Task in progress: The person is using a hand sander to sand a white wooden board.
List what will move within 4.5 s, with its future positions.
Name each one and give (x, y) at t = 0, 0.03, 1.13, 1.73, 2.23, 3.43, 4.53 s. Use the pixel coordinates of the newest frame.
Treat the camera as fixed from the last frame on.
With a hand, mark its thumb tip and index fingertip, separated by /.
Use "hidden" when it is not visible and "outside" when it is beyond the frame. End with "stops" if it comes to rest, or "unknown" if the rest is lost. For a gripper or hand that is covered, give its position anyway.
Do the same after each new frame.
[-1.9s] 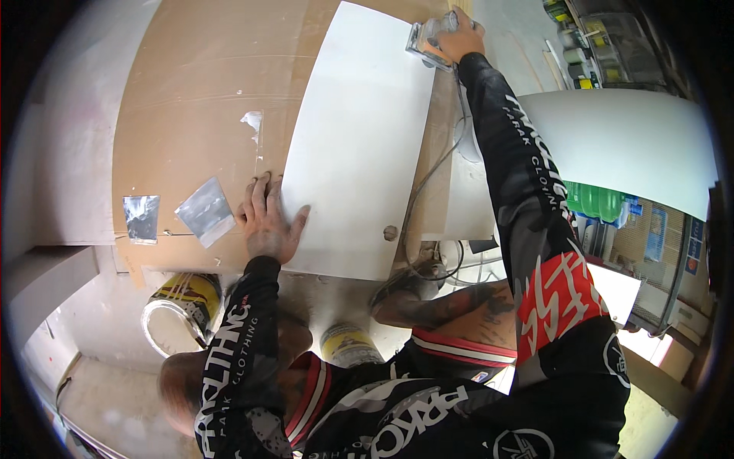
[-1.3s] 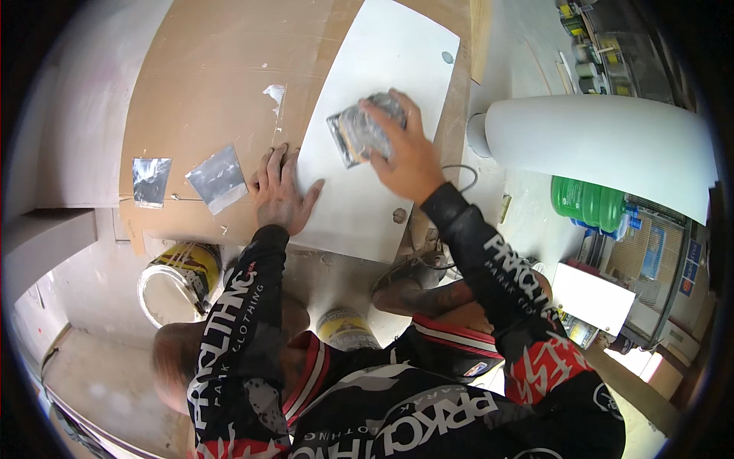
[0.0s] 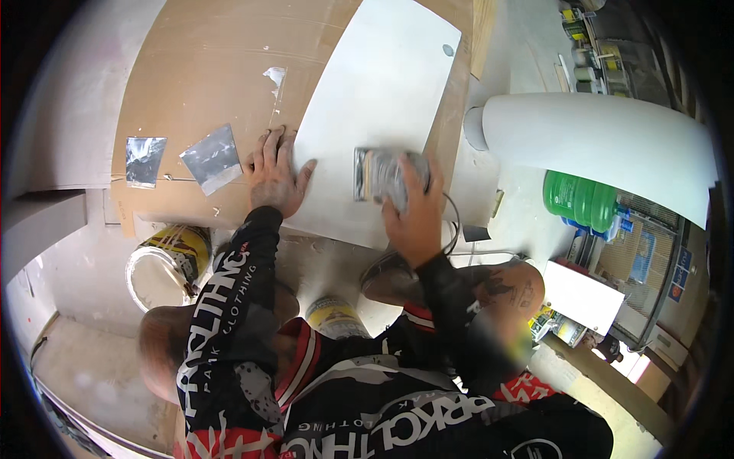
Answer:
gray and orange hand sander: (389, 176) (387, 187) (437, 126) (422, 145) (443, 72) (398, 238) (298, 225)
white wooden board: (373, 120) (374, 122) (396, 125) (399, 123) (400, 120) (376, 135) (357, 164)
left hand: (310, 163)/(289, 133) (309, 163)/(289, 133) (301, 163)/(281, 133) (305, 164)/(284, 134) (305, 163)/(285, 132) (308, 152)/(293, 126) (281, 117)/(286, 113)
right hand: (394, 193)/(402, 147) (391, 203)/(401, 158) (435, 141)/(453, 102) (414, 164)/(434, 123) (444, 75)/(463, 46) (396, 252)/(412, 219) (310, 242)/(291, 206)

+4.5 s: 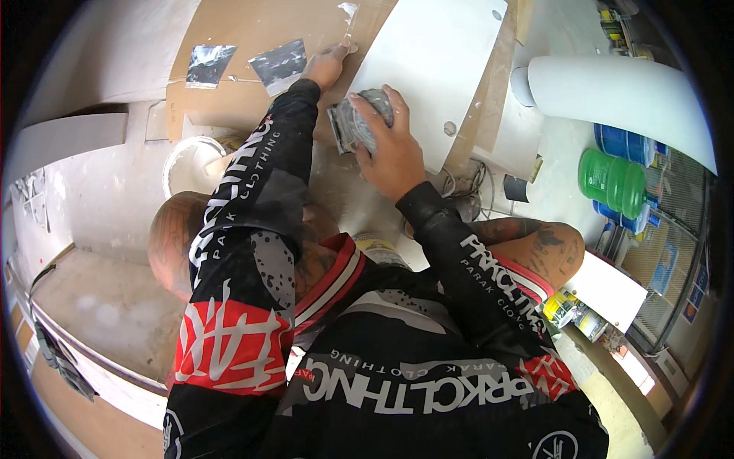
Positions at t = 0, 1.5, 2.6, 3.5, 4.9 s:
gray and orange hand sander: (360, 120) (432, 21) (464, 2) (433, 127) (478, 98)
white wooden board: (422, 71) (429, 59) (452, 45) (458, 47) (459, 54)
left hand: (345, 46)/(347, 48) (358, 67)/(351, 57) (357, 74)/(352, 58) (349, 71)/(350, 57) (345, 69)/(345, 57)
right hand: (367, 144)/(358, 97) (430, 30)/outside (471, 2)/outside (420, 157)/(431, 110) (466, 114)/(484, 79)

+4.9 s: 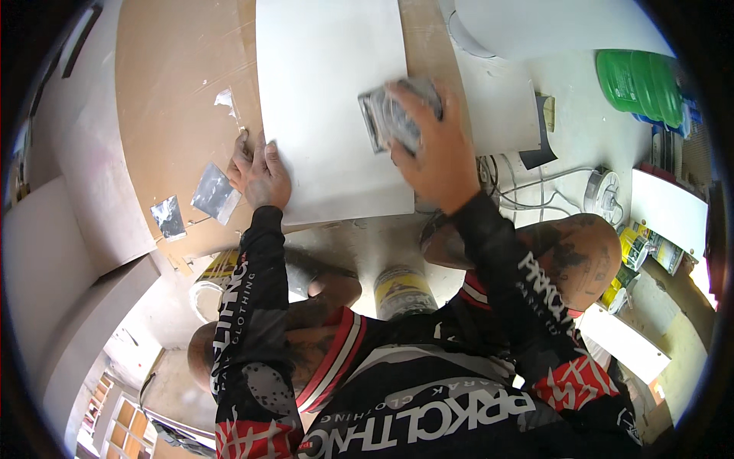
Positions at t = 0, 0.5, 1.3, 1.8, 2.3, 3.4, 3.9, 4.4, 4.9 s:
gray and orange hand sander: (399, 115) (349, 39) (343, 112) outside outside outside outside outside outside
white wooden board: (333, 86) (334, 92) (337, 75) (336, 67) stops
left hand: (271, 147)/(265, 132) (275, 147)/(268, 131) (279, 148)/(270, 130) (282, 152)/(273, 134) (284, 152)/(274, 135) (284, 148)/(274, 132) stops
right hand: (399, 140)/(388, 88) (349, 52)/(342, 1) (348, 141)/(330, 90) outside outside outside outside outside outside

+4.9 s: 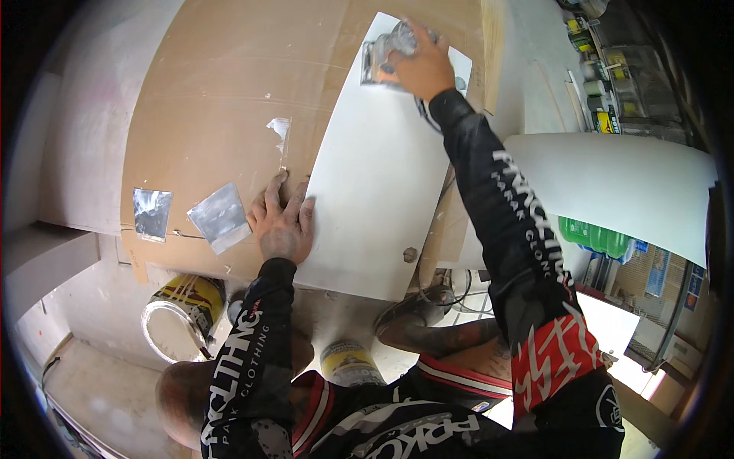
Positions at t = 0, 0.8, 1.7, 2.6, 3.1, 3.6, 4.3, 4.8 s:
gray and orange hand sander: (388, 56) (364, 125) (394, 12) (396, 157) (436, 53) (416, 186) (433, 147) (430, 145)
right hand: (389, 56)/(404, 20) (360, 139)/(368, 89) outside (386, 180)/(402, 130) (443, 37)/(462, 18) (400, 207)/(424, 161) (425, 155)/(447, 116) (428, 154)/(449, 116)

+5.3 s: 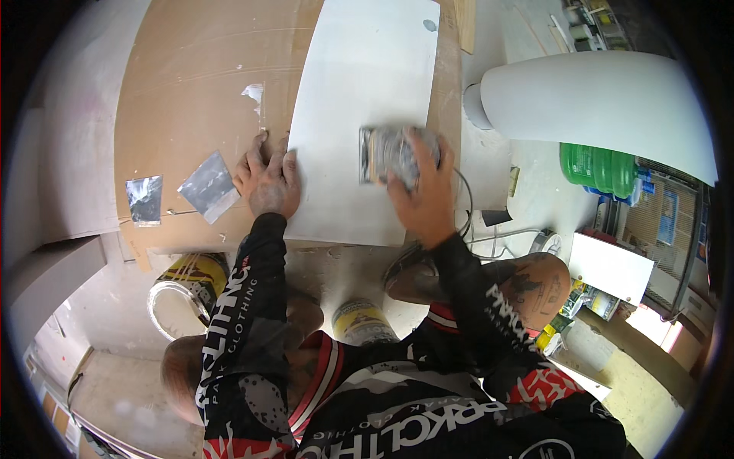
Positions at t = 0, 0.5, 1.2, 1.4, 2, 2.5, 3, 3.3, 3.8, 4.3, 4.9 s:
gray and orange hand sander: (397, 155) (392, 100) (374, 165) (381, 224) (425, 138) (417, 138) (421, 5) (395, 32) (375, 174) (400, 147) (376, 190)
white wooden board: (361, 115) (361, 116) (360, 117) (358, 121) (358, 116) (358, 106) (359, 104) (335, 109) (330, 67) (335, 81) (333, 81)
left hand: (290, 155)/(286, 139) (290, 156)/(285, 142) (288, 154)/(281, 147) (286, 155)/(282, 140) (283, 155)/(279, 139) (281, 158)/(277, 142) (281, 162)/(278, 146) (258, 155)/(252, 142) (258, 130)/(250, 117) (297, 197)/(295, 192) (285, 189)/(294, 180)
right hand: (395, 176)/(405, 133) (387, 116)/(403, 72) (374, 184)/(379, 136) (378, 254)/(382, 211) (419, 156)/(438, 113) (406, 160)/(426, 115) outside (363, 40)/(378, 12) (353, 197)/(359, 156) (382, 166)/(395, 128) (360, 189)/(365, 157)

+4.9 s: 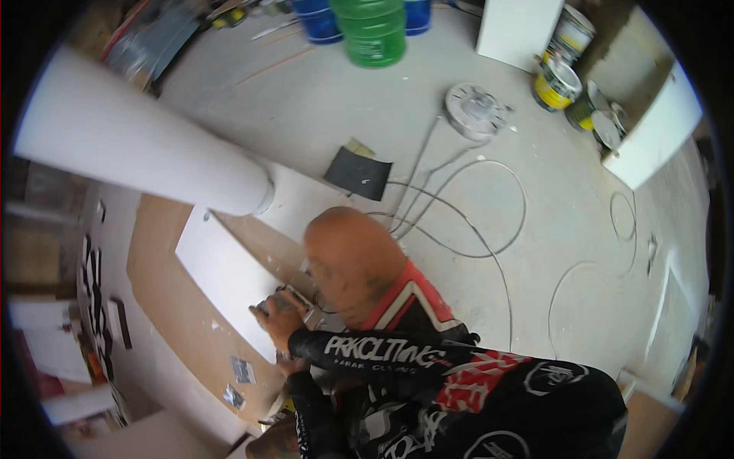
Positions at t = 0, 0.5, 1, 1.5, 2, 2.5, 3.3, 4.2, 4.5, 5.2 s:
gray and orange hand sander: (281, 309) (262, 306) (273, 301) (257, 282) (260, 225) (256, 230) (277, 234) (269, 269) (243, 243) (278, 291)
white wooden board: (232, 285) (226, 272) (228, 268) (236, 283) (218, 317) (147, 341) (244, 300) (237, 299) (251, 297) (248, 301)
left hand: (279, 345)/(285, 334) (290, 332)/(280, 323) (261, 327)/(266, 321) (274, 336)/(282, 332) (237, 368)/(235, 364) (187, 375)/(185, 379) (316, 335)/(306, 314) (274, 354)/(253, 352) (297, 316)/(260, 328) (309, 321)/(262, 329)
right hand: (268, 322)/(253, 309) (244, 305)/(249, 296) (253, 309)/(250, 303) (262, 287)/(243, 245) (270, 230)/(270, 172) (264, 232)/(265, 176) (283, 234)/(275, 182) (277, 276)/(255, 255) (240, 241)/(220, 225) (281, 280)/(250, 269)

